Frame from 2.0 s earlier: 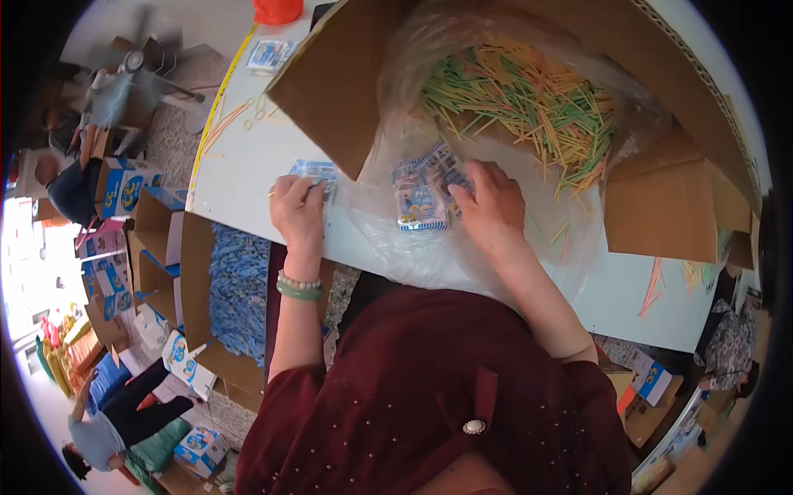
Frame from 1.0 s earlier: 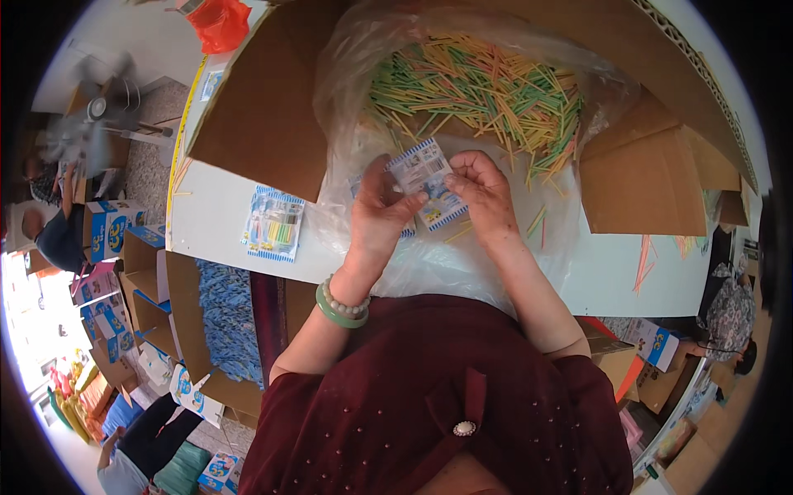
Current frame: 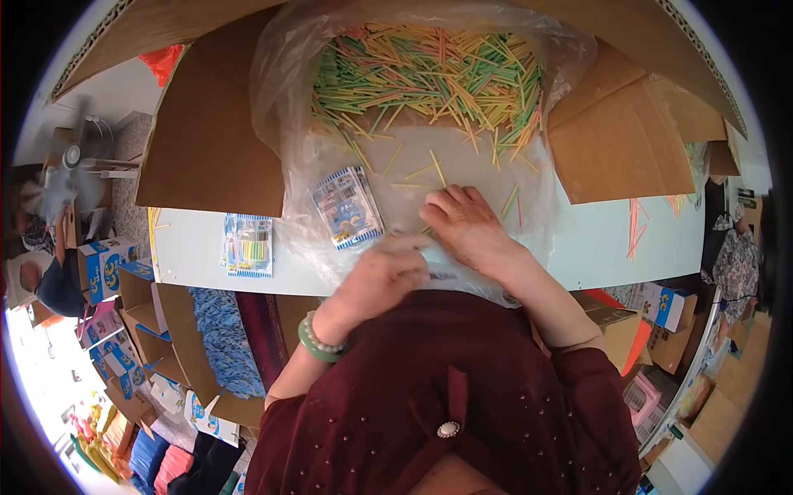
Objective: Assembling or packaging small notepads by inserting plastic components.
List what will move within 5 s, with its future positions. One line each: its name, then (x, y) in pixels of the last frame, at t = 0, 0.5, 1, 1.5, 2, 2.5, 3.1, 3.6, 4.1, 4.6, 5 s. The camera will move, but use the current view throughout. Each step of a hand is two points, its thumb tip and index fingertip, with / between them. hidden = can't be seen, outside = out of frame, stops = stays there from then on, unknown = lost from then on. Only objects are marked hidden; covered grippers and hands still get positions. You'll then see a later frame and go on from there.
blue-edged plastic packet: (431, 272) (432, 278) (431, 275) (405, 225) (430, 178) (440, 195) (423, 201) (370, 202) (397, 209) (410, 212) (426, 220)
bunch of colored plastic sticks: hidden hidden hidden (478, 107) hidden hidden hidden (451, 178) (443, 182) (452, 174) (436, 172)
left hand: (417, 273)/(421, 269) (423, 279)/(412, 275) (423, 276)/(424, 270) (408, 229)/(417, 214) (427, 167)/(434, 156) (425, 199)/(436, 185) (416, 199)/(421, 179) (370, 196)/(372, 181) (393, 192)/(400, 189) (407, 209)/(387, 221) (424, 214)/(401, 226)
right hand: (441, 227)/(438, 220) (458, 147)/(465, 137) (464, 93)/(462, 85) (474, 119)/(468, 113) (408, 196)/(403, 173) (403, 199)/(401, 176) (404, 199)/(405, 177) (434, 179)/(439, 168) (439, 180)/(437, 171) (448, 155)/(435, 147) (441, 155)/(440, 154)

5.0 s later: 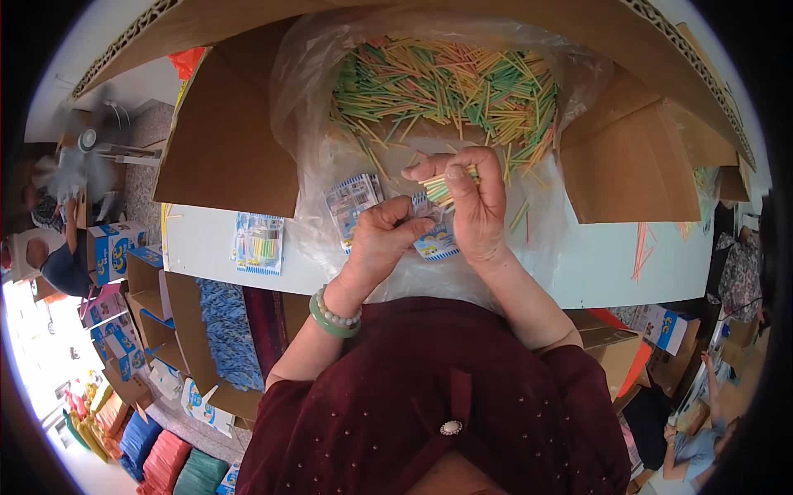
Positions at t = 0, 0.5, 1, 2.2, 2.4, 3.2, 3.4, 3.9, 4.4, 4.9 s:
blue-edged plastic packet: (434, 230) (424, 221) (431, 236) (438, 235) (438, 238) (420, 227) (425, 221) (407, 216) (389, 241) (258, 243)
bunch of colored plastic sticks: (446, 184) (441, 188) (434, 192) (451, 195) (452, 193) (438, 207) (436, 210) (401, 222) (345, 236) (298, 248)
left hand: (433, 224)/(409, 235) (411, 217)/(391, 232) (422, 228)/(408, 226) (431, 232)/(421, 236) (430, 236)/(422, 239) (421, 217)/(426, 208) (413, 220)/(421, 209) (399, 221)/(404, 206) (369, 248)/(369, 236) (265, 232)/(254, 227)
right hand: (452, 168)/(451, 167) (449, 193)/(450, 186) (436, 183)/(439, 171) (459, 173)/(460, 176) (462, 171)/(461, 172) (427, 221)/(426, 206) (443, 230)/(437, 191) (429, 222)/(434, 214) (382, 261)/(383, 251) (389, 209)/(403, 193)

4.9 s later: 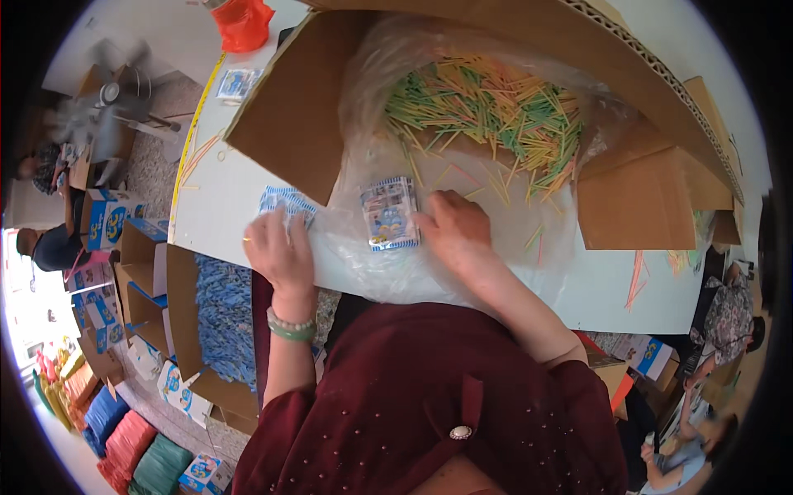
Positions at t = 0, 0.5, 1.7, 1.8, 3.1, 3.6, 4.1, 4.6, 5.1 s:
blue-edged plastic packet: (389, 213) (403, 208) (413, 221) (414, 222) (434, 196) (409, 186) (403, 193) (424, 212) (423, 214)
bunch of colored plastic sticks: (330, 236) (283, 242) stops
left hand: (294, 215)/(285, 207) (379, 223)/(376, 214) (414, 219)/(418, 209) (415, 219)/(419, 208) (423, 194)/(431, 184) (399, 168)/(390, 155) (394, 168)/(392, 156) (423, 190)/(415, 181) (429, 189)/(414, 186)
right hand: (419, 214)/(434, 201) (423, 204)/(428, 199) (475, 70)/(478, 62) (478, 68)/(482, 59) (454, 202)/(457, 191) (434, 190)/(435, 181) (430, 194)/(437, 189) (426, 196)/(426, 187) (424, 193)/(429, 184)

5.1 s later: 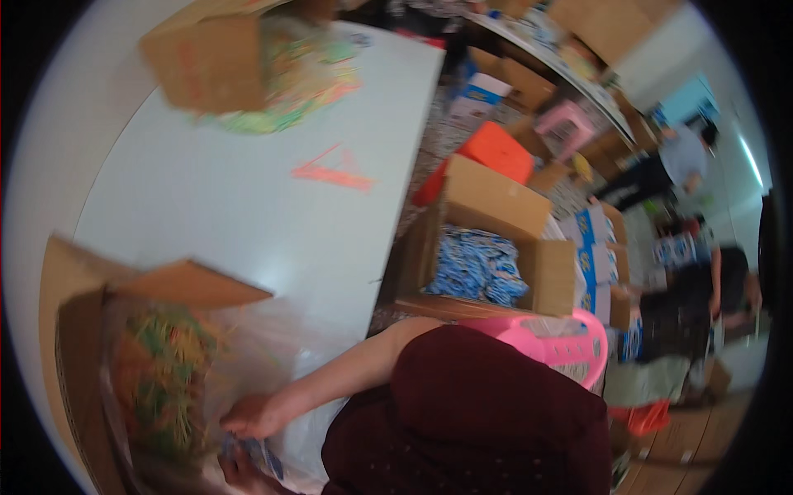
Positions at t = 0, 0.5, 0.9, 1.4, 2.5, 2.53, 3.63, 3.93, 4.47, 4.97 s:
blue-edged plastic packet: (252, 453) (256, 429) (263, 434) (262, 433) (251, 438) (251, 435) outside stops
bunch of colored plastic sticks: hidden hidden (219, 433) (231, 429) (247, 420) (248, 418) (263, 492) outside stops
left hand: (233, 442)/(234, 443) (259, 436)/(257, 437) (262, 433)/(261, 434) (259, 433)/(260, 431) (248, 446)/(240, 434) (248, 448)/(240, 436) outside (276, 475)/(267, 477) (258, 451)/(250, 453) (246, 429)/(244, 425)
right hand: (240, 433)/(234, 424) (256, 410)/(249, 409) (204, 421)/(204, 417) (220, 421)/(223, 416) (265, 417)/(242, 409) (266, 412)/(245, 405) (227, 397)/(216, 394) (175, 381)/(165, 377) (163, 355)/(154, 349) (158, 344)/(156, 335)

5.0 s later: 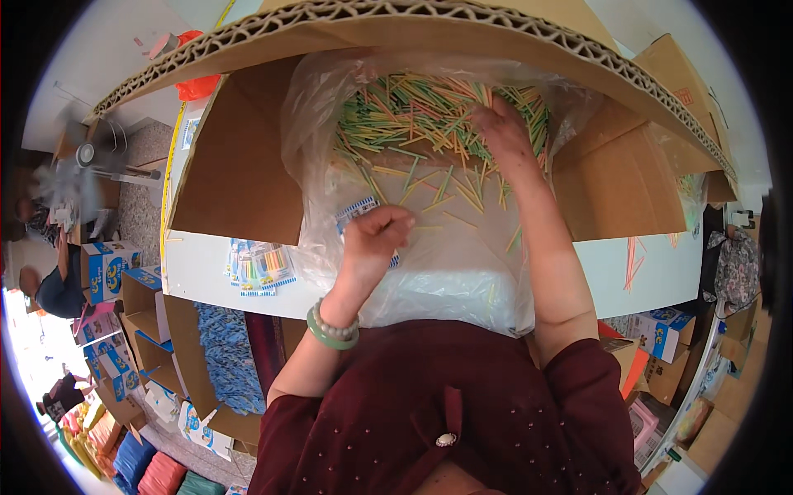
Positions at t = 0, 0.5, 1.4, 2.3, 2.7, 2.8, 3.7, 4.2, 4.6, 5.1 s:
blue-edged plastic packet: (359, 214) (359, 214) (359, 214) (359, 214) (361, 237) (363, 236) (430, 248) (416, 246) (414, 248) (409, 252)
bunch of colored plastic sticks: (487, 101) (473, 140) (450, 199) (440, 237) (435, 244) (448, 243) (446, 225) (450, 227) (453, 229) (434, 237)
left hand: (408, 225)/(410, 221) (422, 193)/(413, 164) (408, 206)/(405, 179) (370, 236)/(335, 228) (358, 236)/(337, 231) (350, 235)/(330, 220) (414, 239)/(417, 234) (401, 237)/(383, 254) (404, 238)/(385, 254) (408, 252)/(405, 248)
right hand: (478, 107)/(479, 102) (412, 211)/(404, 184) (437, 216)/(439, 200) (439, 243)/(442, 226) (438, 252)/(436, 238) (439, 251)/(438, 238) (433, 230)/(437, 221) (434, 253)/(435, 248) (437, 234)/(436, 223) (417, 246)/(416, 230)

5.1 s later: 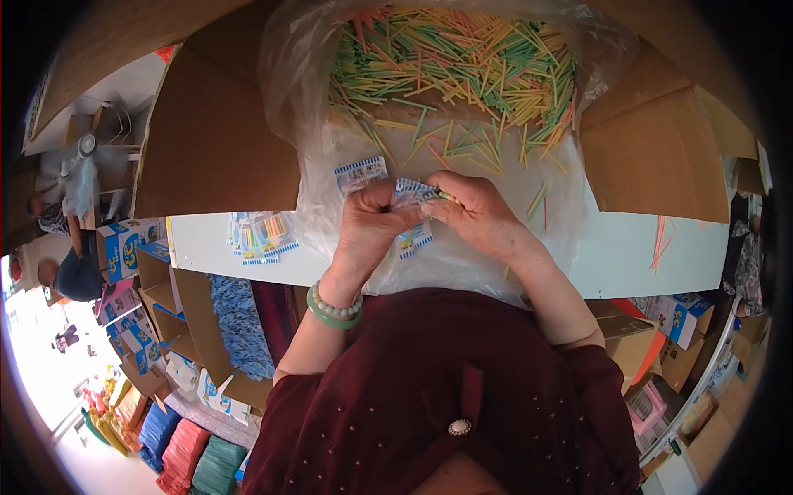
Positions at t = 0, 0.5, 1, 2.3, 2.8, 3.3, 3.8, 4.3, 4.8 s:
blue-edged plastic packet: (414, 215) (418, 213) (443, 232) (395, 237) (251, 218) (260, 230) stops
bunch of colored plastic sticks: (447, 197) (498, 186) (459, 194) hidden hidden (260, 238) stops
left hand: (419, 213)/(415, 209) (418, 214)/(402, 224) (442, 222)/(440, 218) (387, 248)/(392, 236) (257, 206)/(252, 203) (412, 230)/(420, 210) (415, 214)/(421, 180) (407, 227)/(426, 195) (410, 229)/(423, 195)
right hand: (427, 207)/(427, 188) (487, 154)/(483, 159) (454, 173)/(448, 169) (397, 250)/(386, 234) (455, 209)/(461, 163) (451, 168)/(467, 134) (443, 180)/(443, 131) (448, 155)/(442, 135) (443, 146)/(438, 134)

